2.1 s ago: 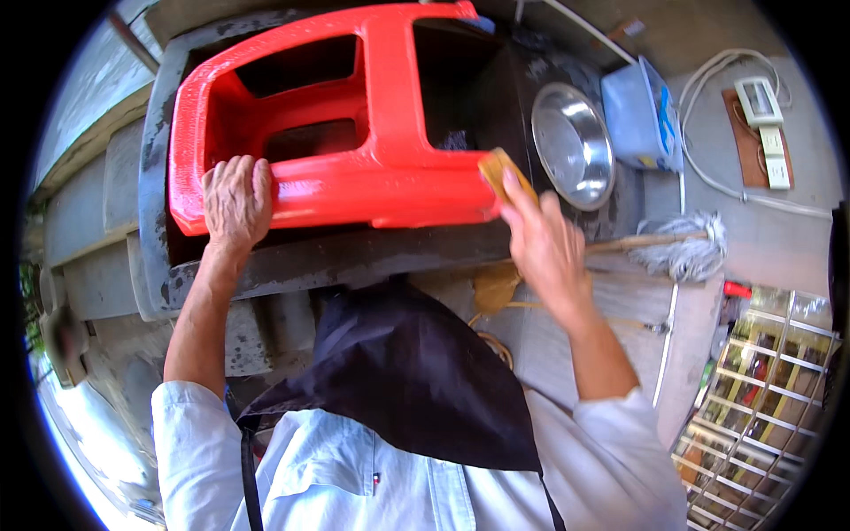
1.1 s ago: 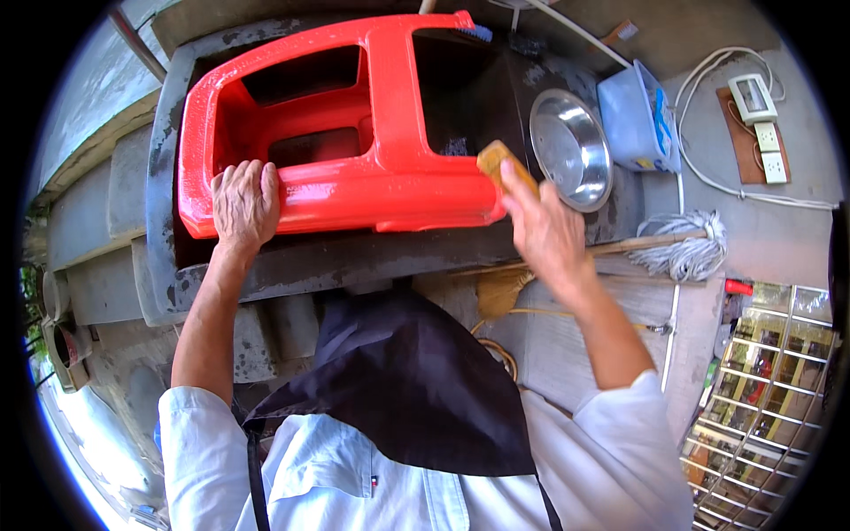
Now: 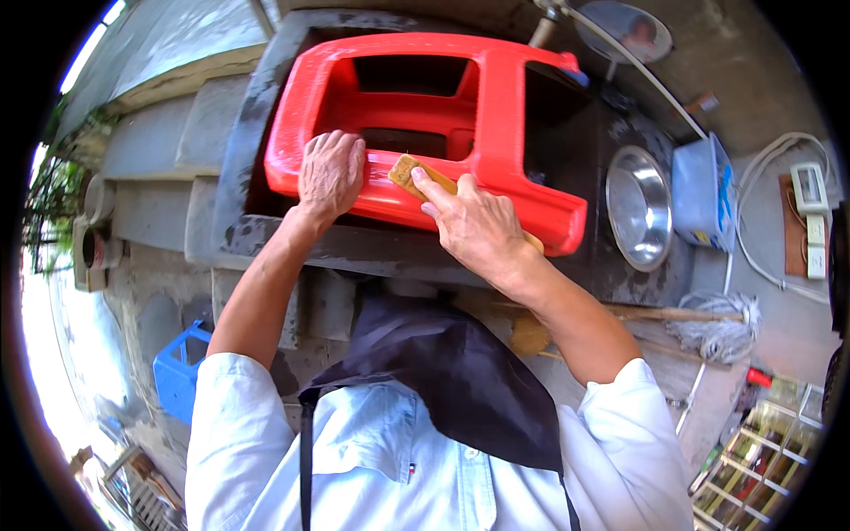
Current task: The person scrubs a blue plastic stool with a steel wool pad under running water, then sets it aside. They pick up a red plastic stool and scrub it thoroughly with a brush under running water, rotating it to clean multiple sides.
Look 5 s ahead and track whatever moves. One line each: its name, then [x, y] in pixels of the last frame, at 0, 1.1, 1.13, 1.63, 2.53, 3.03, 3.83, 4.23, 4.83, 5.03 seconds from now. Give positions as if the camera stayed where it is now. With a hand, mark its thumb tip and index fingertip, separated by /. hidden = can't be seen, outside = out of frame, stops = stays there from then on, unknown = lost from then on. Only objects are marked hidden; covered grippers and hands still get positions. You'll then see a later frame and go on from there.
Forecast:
red plastic stool: [422, 139] [410, 140] [412, 142] [411, 138] [444, 118] [409, 95] [414, 86] [403, 114] [434, 108] [408, 113]
wooden-handled scrub brush: [452, 196] [321, 139] [321, 111] [507, 101] [623, 232] [561, 238] [653, 79] [580, 66] [627, 218] [625, 205]
left hand: [356, 144]/[352, 139] [289, 154]/[285, 147] [291, 154]/[286, 147] [293, 153]/[297, 155] [239, 92]/[264, 117] [220, 116]/[217, 116] [202, 81]/[211, 88] [293, 93]/[263, 80] [427, 120]/[398, 147] [399, 118]/[374, 150]
right hand: [440, 211]/[432, 175] [319, 138]/[310, 117] [315, 123]/[310, 103] [495, 100]/[510, 70] [599, 210]/[616, 197] [511, 206]/[543, 195] [622, 34]/[631, 32] [560, 39]/[557, 45] [626, 227]/[633, 207] [621, 220]/[628, 199]

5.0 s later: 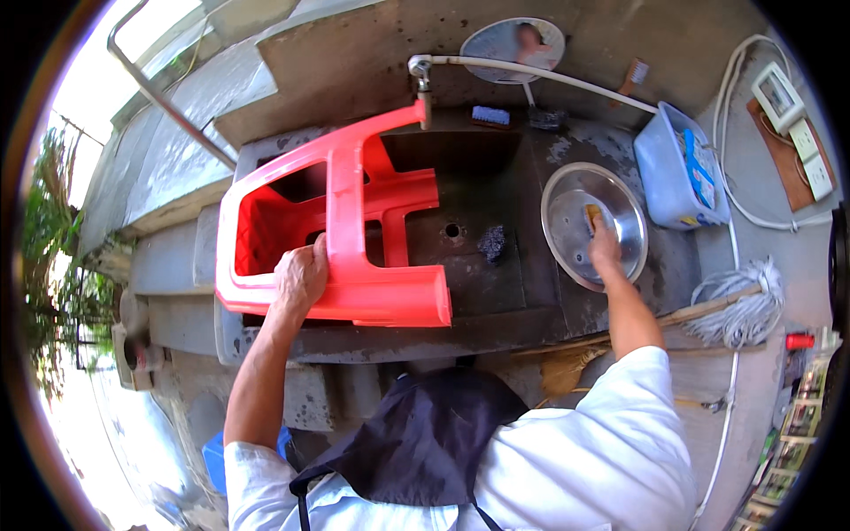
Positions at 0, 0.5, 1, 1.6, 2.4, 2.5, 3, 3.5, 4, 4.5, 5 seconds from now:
red plastic stool: [335, 226] [330, 238] [326, 236] [327, 236] [341, 242] [337, 241] [340, 243] [344, 235] [323, 244] [310, 254] [305, 245]
wooden-handled scrub brush: [595, 223] [448, 134] [432, 122] [361, 142] [383, 169] [395, 250] [423, 204] [608, 232] [410, 126] [252, 191] [300, 159]
left hand: [324, 236]/[320, 263] [390, 257]/[355, 223] [407, 261]/[372, 223] [403, 251]/[368, 216] [342, 252]/[339, 249] [335, 248]/[333, 245] [337, 245]/[338, 242] [349, 245]/[348, 246] [307, 254]/[301, 271] [307, 255]/[305, 277] [309, 255]/[308, 273]
right hand: [595, 241]/[597, 216] [452, 149]/[441, 123] [427, 133]/[421, 123] [360, 149]/[352, 143] [391, 187]/[374, 172] [404, 267]/[372, 257] [428, 216]/[411, 197] [601, 245]/[603, 231] [423, 137]/[405, 115] [254, 194]/[248, 190] [303, 164]/[296, 157]

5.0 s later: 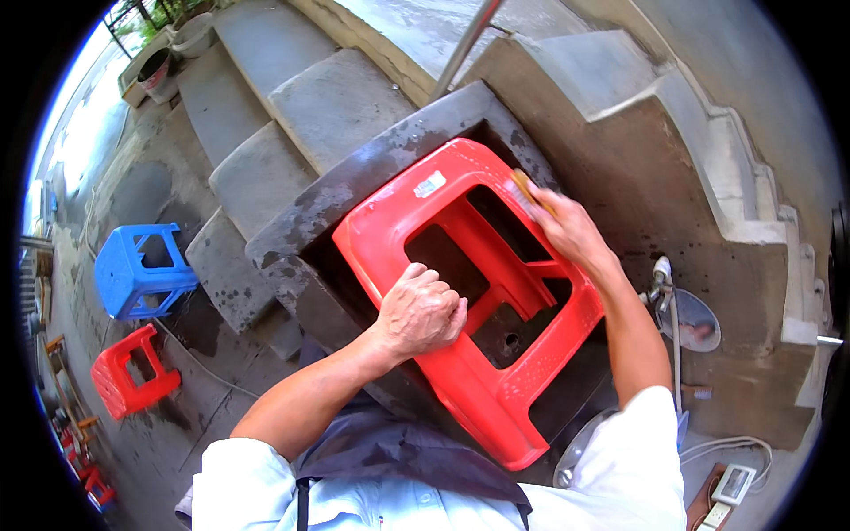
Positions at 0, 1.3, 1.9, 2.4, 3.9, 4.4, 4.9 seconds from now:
red plastic stool: [467, 292] [456, 307] [455, 323] [475, 310] stops
wooden-handled scrub brush: [534, 199] [376, 202] [382, 212] [415, 262] [513, 429] [510, 388] [500, 377]
left hand: [461, 303]/[441, 315] [472, 297]/[456, 297] [389, 303]/[368, 279] [384, 218]/[381, 194] [405, 216]/[399, 190] [435, 257]/[416, 251] [429, 247]/[412, 245]
right hand: [534, 209]/[530, 187] [384, 220]/[371, 191] [392, 229]/[377, 201] [416, 291]/[409, 249] [496, 443]/[510, 415] [502, 409]/[506, 376] [495, 402]/[499, 367]

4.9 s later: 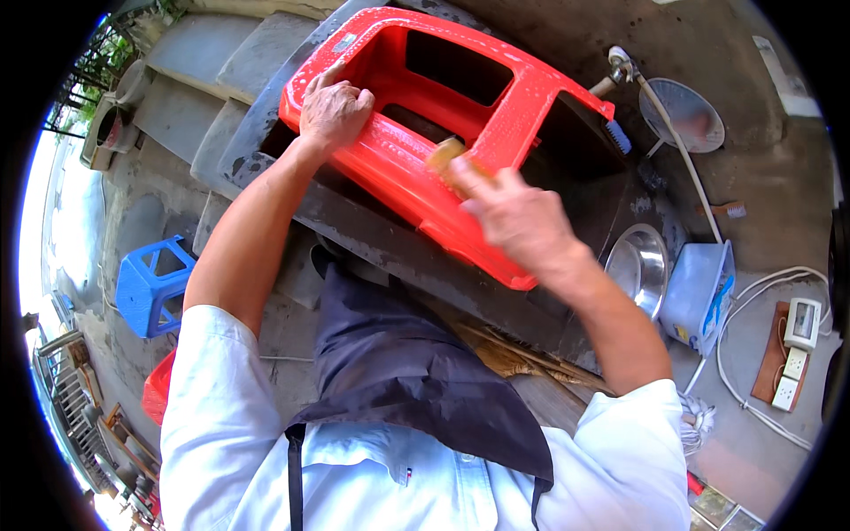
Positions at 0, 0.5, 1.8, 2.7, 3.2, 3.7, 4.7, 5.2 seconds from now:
wooden-handled scrub brush: [467, 173] [536, 250] [496, 253] [547, 252] [568, 266] [568, 261] [527, 230] [539, 242]
left hand: [363, 94]/[353, 106] [360, 93]/[345, 102] [419, 137]/[386, 127] [427, 142]/[393, 131] [419, 141]/[389, 131] [423, 143]/[391, 132] stops
right hand: [475, 204]/[462, 162] [526, 280]/[532, 239] [479, 245]/[527, 225] [556, 279]/[541, 229] [573, 290]/[550, 244] [571, 293]/[558, 248] [524, 257]/[515, 217] [529, 273]/[532, 229]

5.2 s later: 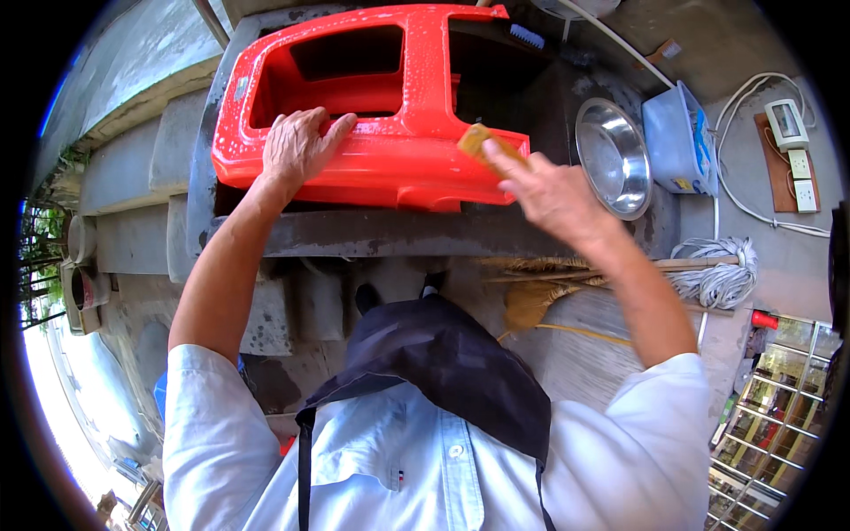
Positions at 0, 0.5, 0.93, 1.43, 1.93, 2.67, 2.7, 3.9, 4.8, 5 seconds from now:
red plastic stool: [369, 114] [365, 105] [362, 109] [373, 108] [341, 106] [323, 106] [325, 105] [359, 107] [381, 70] [381, 88]
wooden-handled scrub brush: [502, 155] [446, 149] [459, 16] [521, 31] [323, 33] [394, 15] [346, 23] [569, 168] [647, 54] [629, 24]
left hand: [353, 119]/[319, 130] [351, 121]/[327, 131] [350, 126]/[325, 137] [340, 138]/[317, 144] [358, 135]/[331, 145] [366, 128]/[338, 141] [366, 126]/[338, 140] [223, 160]/[241, 152] [120, 135]/[151, 120] [122, 139]/[150, 134]
right hand: [509, 189]/[489, 147] [450, 176]/[429, 137] [445, 23]/[441, 7] [516, 32]/[506, 18] [303, 39]/[303, 32] [378, 18]/[372, 9] [352, 22]/[347, 13] [549, 156]/[541, 158] [618, 35]/[598, 15] [600, 10]/outside

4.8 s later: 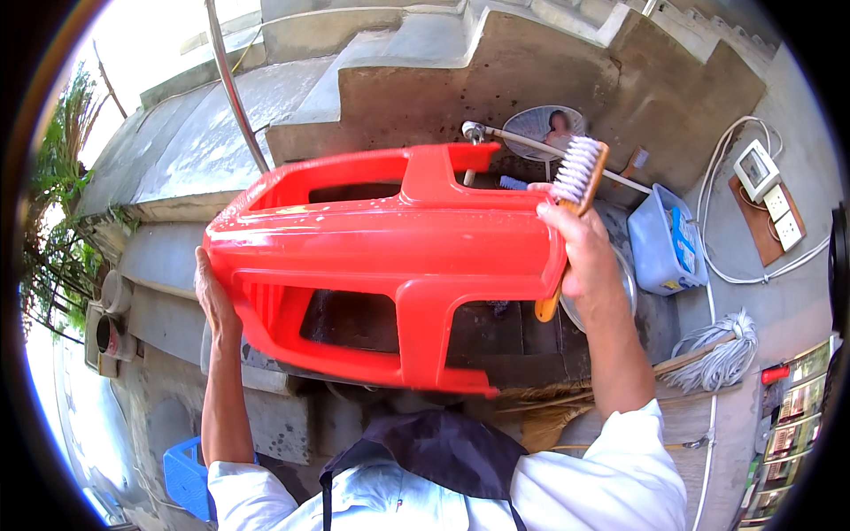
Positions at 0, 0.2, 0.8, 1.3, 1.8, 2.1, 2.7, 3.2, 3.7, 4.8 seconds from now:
red plastic stool: [385, 259] [386, 272] [384, 272] [392, 266] [391, 266] [383, 272] [387, 273] [379, 274] [373, 276] [354, 287]
wooden-handled scrub brush: [571, 212] [561, 185] [509, 169] [506, 169] [560, 212] [588, 287] [520, 313] [458, 315] [345, 300] [326, 191]
left hand: [196, 251]/[218, 245] [200, 257]/[218, 257] [283, 223]/[258, 231] [302, 262]/[271, 246] [396, 324]/[369, 308] [398, 318]/[370, 303] [387, 304]/[365, 294] [385, 303]/[369, 291] [289, 290]/[284, 275] [290, 301]/[278, 286]
right hand: [545, 207]/[533, 191] [535, 184]/[523, 172] [488, 165]/[482, 165] [483, 156]/[480, 157] [553, 223]/[568, 205] [588, 304]/[595, 277] [527, 323]/[502, 305] [475, 322]/[438, 304] [358, 307]/[335, 295] [328, 199]/[322, 185]

